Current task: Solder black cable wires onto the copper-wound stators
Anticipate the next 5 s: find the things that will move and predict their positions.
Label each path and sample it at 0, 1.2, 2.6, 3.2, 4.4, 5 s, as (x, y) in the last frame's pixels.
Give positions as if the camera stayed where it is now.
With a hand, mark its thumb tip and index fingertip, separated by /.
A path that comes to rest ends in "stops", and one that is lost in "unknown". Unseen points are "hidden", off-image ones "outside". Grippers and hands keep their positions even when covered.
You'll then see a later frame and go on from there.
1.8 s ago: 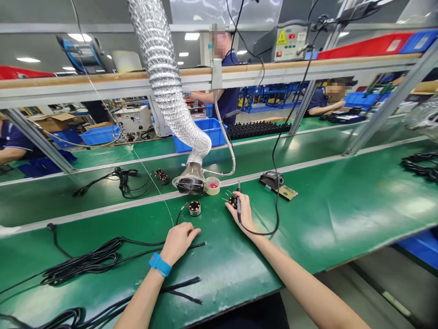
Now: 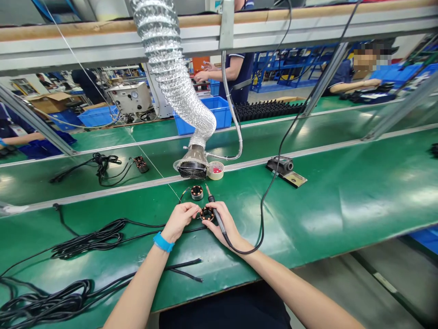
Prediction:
soldering iron with grey handle: (216, 213) (217, 213) (216, 210) (209, 207) (208, 207) (217, 207)
left hand: (202, 205)/(202, 212) (200, 206)/(200, 211) (196, 215)/(198, 212) (195, 209)/(191, 221) (194, 212)/(193, 218) (188, 208)/(190, 212)
right hand: (205, 221)/(207, 207) (206, 220)/(207, 206) (204, 218)/(207, 202) (199, 211)/(200, 201) (200, 209)/(198, 201) (209, 202)/(205, 196)

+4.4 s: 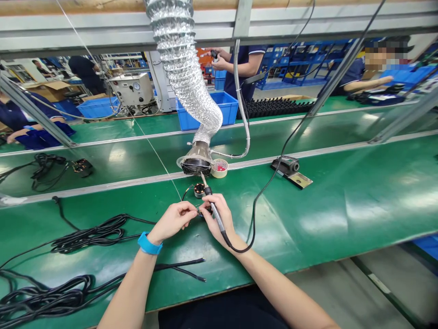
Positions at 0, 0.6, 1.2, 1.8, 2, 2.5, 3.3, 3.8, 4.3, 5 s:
soldering iron with grey handle: (213, 207) (222, 207) (229, 213) (229, 210) (229, 210) (225, 213) (205, 208) (206, 208) (214, 207) (217, 207)
right hand: (205, 208)/(203, 200) (214, 202)/(210, 195) (215, 206)/(209, 211) (221, 203)/(214, 208) (221, 203)/(213, 207) (209, 202)/(204, 200) (202, 207)/(194, 199) (201, 209)/(195, 200) (205, 207)/(203, 196) (208, 204)/(207, 196)

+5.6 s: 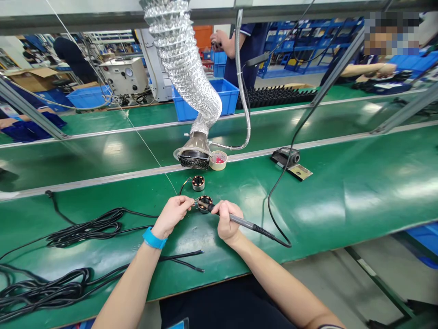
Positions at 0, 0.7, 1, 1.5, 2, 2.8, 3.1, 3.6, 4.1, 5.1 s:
soldering iron with grey handle: (228, 216) (232, 213) (232, 213) (215, 207) (205, 202) (206, 204) (207, 205) (214, 203) (212, 204) (233, 226)
right hand: (223, 204)/(212, 215) (226, 200)/(214, 210) (226, 200)/(214, 210) (207, 200)/(202, 197) (200, 202)/(192, 193) (202, 205)/(195, 197) (201, 209)/(195, 198) (207, 202)/(203, 191) (205, 204)/(201, 193) (225, 213)/(215, 221)

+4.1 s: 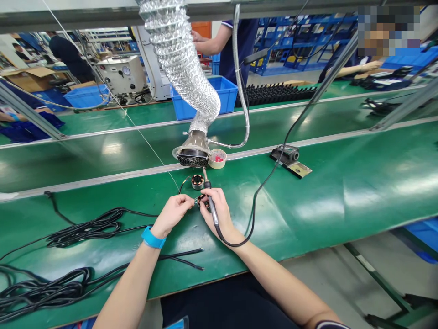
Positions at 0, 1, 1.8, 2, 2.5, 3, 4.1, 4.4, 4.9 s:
soldering iron with grey handle: (211, 202) (233, 224) (235, 223) (235, 223) (234, 222) stops
bundled black cable: (86, 230) (91, 225) (95, 222) (95, 223) (95, 223) (95, 224) stops
right hand: (204, 203)/(201, 192) (225, 211)/(215, 219) (228, 210)/(218, 216) (228, 210)/(217, 216) (227, 210)/(216, 216) (226, 209)/(217, 215) stops

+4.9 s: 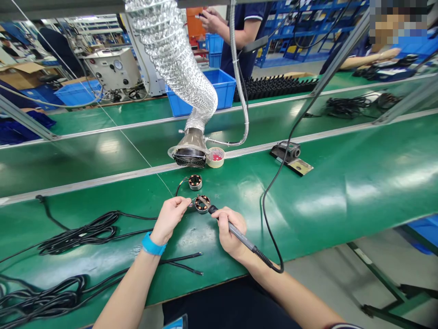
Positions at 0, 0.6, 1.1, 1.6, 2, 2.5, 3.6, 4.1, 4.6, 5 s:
soldering iron with grey handle: (230, 226) (229, 225) (230, 225) (231, 226) (245, 216) (350, 191) (303, 155) (307, 156) stops
bundled black cable: (81, 236) (82, 236) (81, 237) (86, 237) (105, 226) (145, 223) (149, 224) hidden hidden hidden
right hand: (221, 214)/(212, 219) (221, 214)/(213, 219) (222, 213)/(213, 217) (225, 213)/(215, 217) (245, 204)/(233, 207) (358, 175)/(336, 174) (303, 151)/(306, 154) (260, 171)/(262, 164) (238, 179)/(236, 175) (238, 176)/(234, 175)

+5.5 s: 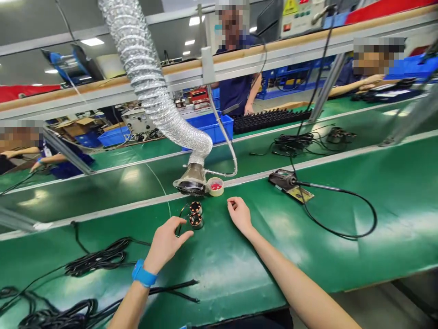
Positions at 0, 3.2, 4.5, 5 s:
bundled black cable: (99, 260) (112, 244) (64, 190) (64, 190)
left hand: (192, 231)/(187, 225) (106, 250)/(107, 241) (102, 282)/(100, 271) (89, 282)/(92, 290)

